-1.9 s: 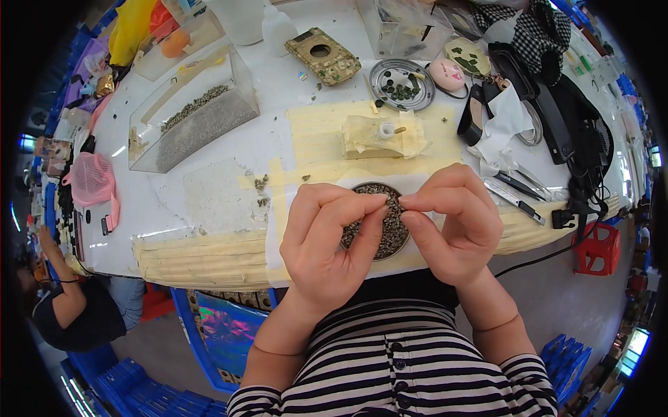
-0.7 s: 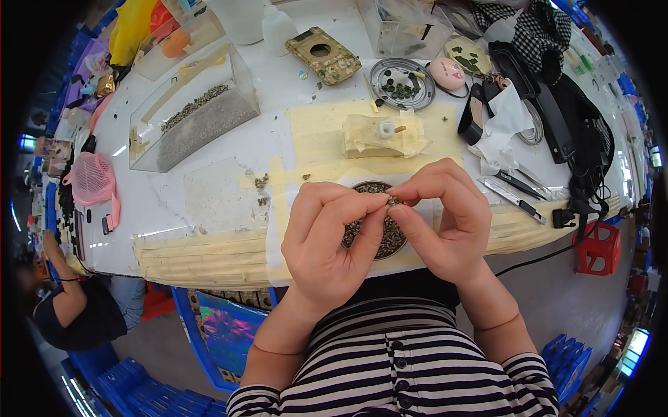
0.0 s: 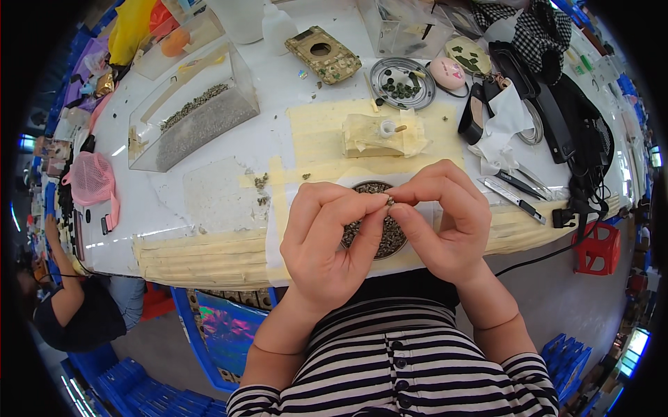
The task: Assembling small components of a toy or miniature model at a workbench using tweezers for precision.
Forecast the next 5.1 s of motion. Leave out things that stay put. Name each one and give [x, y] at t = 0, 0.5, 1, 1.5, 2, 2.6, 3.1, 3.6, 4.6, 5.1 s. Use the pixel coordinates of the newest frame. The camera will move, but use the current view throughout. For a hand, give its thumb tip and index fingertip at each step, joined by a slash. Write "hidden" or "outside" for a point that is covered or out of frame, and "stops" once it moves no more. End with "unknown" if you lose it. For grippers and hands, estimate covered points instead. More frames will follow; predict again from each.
right hand: [390, 211]/[396, 194] [394, 210]/[400, 191] [394, 207]/[394, 192] [402, 206]/[404, 190] [393, 206]/[395, 193] [400, 201]/[403, 191] [404, 199]/[404, 192] [402, 205]/[404, 193] stops

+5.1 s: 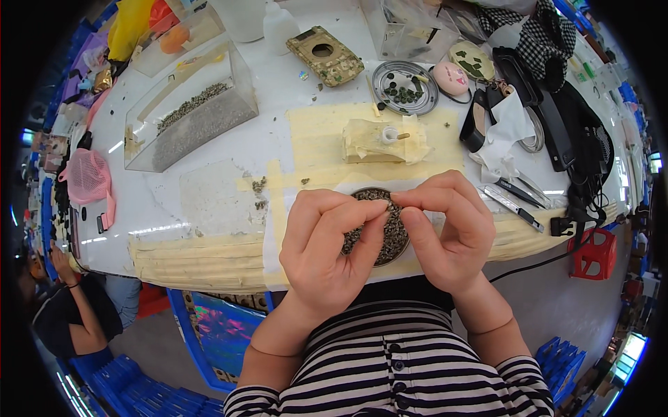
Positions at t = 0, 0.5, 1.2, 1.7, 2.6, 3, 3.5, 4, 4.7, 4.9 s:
tiny camouflage model part: [390, 207] [391, 208] [376, 199] [375, 199] [377, 198] [376, 199] [373, 200] [381, 202] [384, 204] [388, 206]
glue needle with wooden handle: [403, 136] [403, 136] [403, 136] [440, 168] [420, 176] [441, 144] [403, 134] stops
left hand: [377, 215]/[377, 201] [376, 216]/[376, 202] [365, 208]/[362, 197] [366, 205]/[363, 194] [368, 207]/[363, 194] [367, 206]/[364, 195] [362, 208]/[359, 197] [367, 209]/[365, 198] [372, 211]/[368, 199] [374, 214]/[371, 201]
right hand: [399, 211]/[399, 195] [398, 210]/[395, 195] [414, 144]/[420, 130] [434, 166]/[442, 158] [418, 172]/[427, 171] [438, 144]/[447, 142] [406, 184]/[408, 169] [389, 208]/[385, 191] [388, 212]/[390, 195] [389, 213]/[389, 197]

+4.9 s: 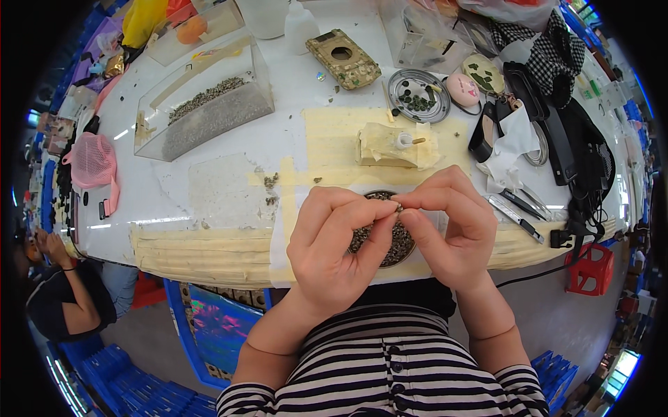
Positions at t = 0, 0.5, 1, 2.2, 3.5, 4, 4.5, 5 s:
tiny camouflage model part: [400, 208] [399, 206] [402, 210] [402, 213] [404, 211] [407, 219] [403, 208] [410, 221]
left hand: [385, 216]/[384, 203] [384, 212]/[384, 201] [387, 216]/[389, 206] [384, 216]/[387, 209] [390, 218]/[392, 207] [393, 224]/[396, 215] [390, 218]/[391, 208] [396, 225]/[398, 215]
right hand: [400, 216]/[401, 200] [403, 211]/[412, 199] [403, 215]/[404, 205] [401, 217]/[404, 204] [406, 211]/[413, 206] [411, 215]/[406, 217] [408, 210]/[413, 205] [412, 215]/[411, 219]

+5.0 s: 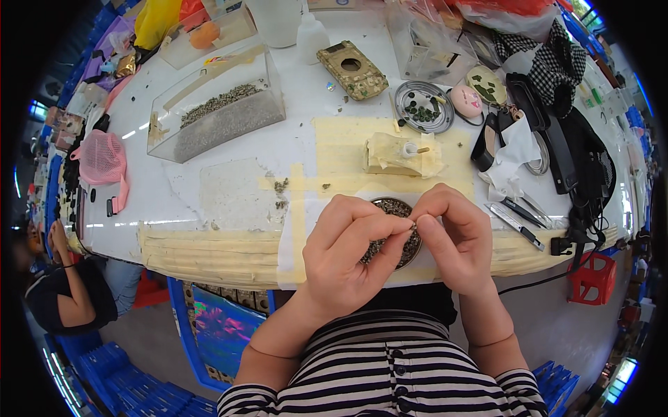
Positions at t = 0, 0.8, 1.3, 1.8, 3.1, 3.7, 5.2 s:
right hand: [416, 221]/[415, 224] [417, 221]/[420, 221] [408, 224]/[412, 210] [409, 227]/[414, 219] [419, 219]/[424, 219] [414, 224]/[417, 222] [412, 237]/[410, 230]

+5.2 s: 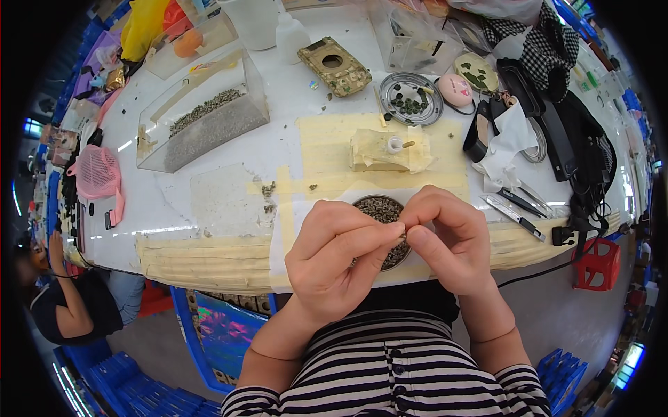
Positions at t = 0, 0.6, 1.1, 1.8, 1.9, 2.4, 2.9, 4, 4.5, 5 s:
tiny camouflage model part: [404, 234] [402, 221] [402, 234] [409, 228] [411, 227] [410, 228] [412, 227] [393, 211] [393, 216] [392, 223]
left hand: [393, 236]/[399, 223] [388, 231]/[394, 216] [392, 235]/[395, 224] [397, 232]/[397, 221] [397, 229]/[397, 220] [399, 231]/[400, 222] [404, 231]/[404, 220] [382, 219]/[379, 211] [383, 223]/[382, 209] [384, 228]/[384, 215]
right hand: [402, 235]/[400, 228] [404, 225]/[411, 219] [402, 231]/[404, 227] outside outside outside outside outside [413, 223]/[412, 208] [400, 230]/[392, 213]

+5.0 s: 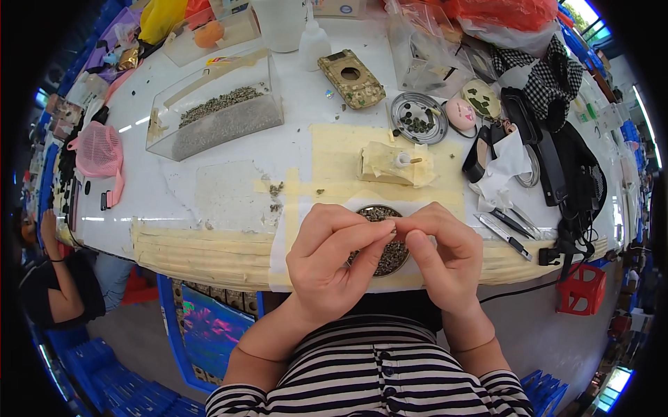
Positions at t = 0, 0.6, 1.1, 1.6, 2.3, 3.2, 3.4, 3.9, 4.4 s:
tiny camouflage model part: [395, 231] [401, 227] [398, 232] [405, 247] [409, 234] [406, 251] [406, 253] [404, 253] [404, 246]
left hand: [386, 236]/[389, 223] [386, 231]/[389, 221] [383, 238]/[393, 224] [384, 253]/[404, 233] [392, 241]/[400, 227] [389, 253]/[401, 241] [391, 254]/[399, 242] [391, 254]/[401, 243] [391, 247]/[396, 241]
right hand: [400, 239]/[394, 223] [402, 231]/[410, 220] [402, 242]/[400, 225] [409, 246]/[400, 233] [411, 232]/[418, 231] [409, 240]/[400, 241] [410, 243]/[399, 243] [407, 247]/[396, 245] [408, 248]/[405, 241]

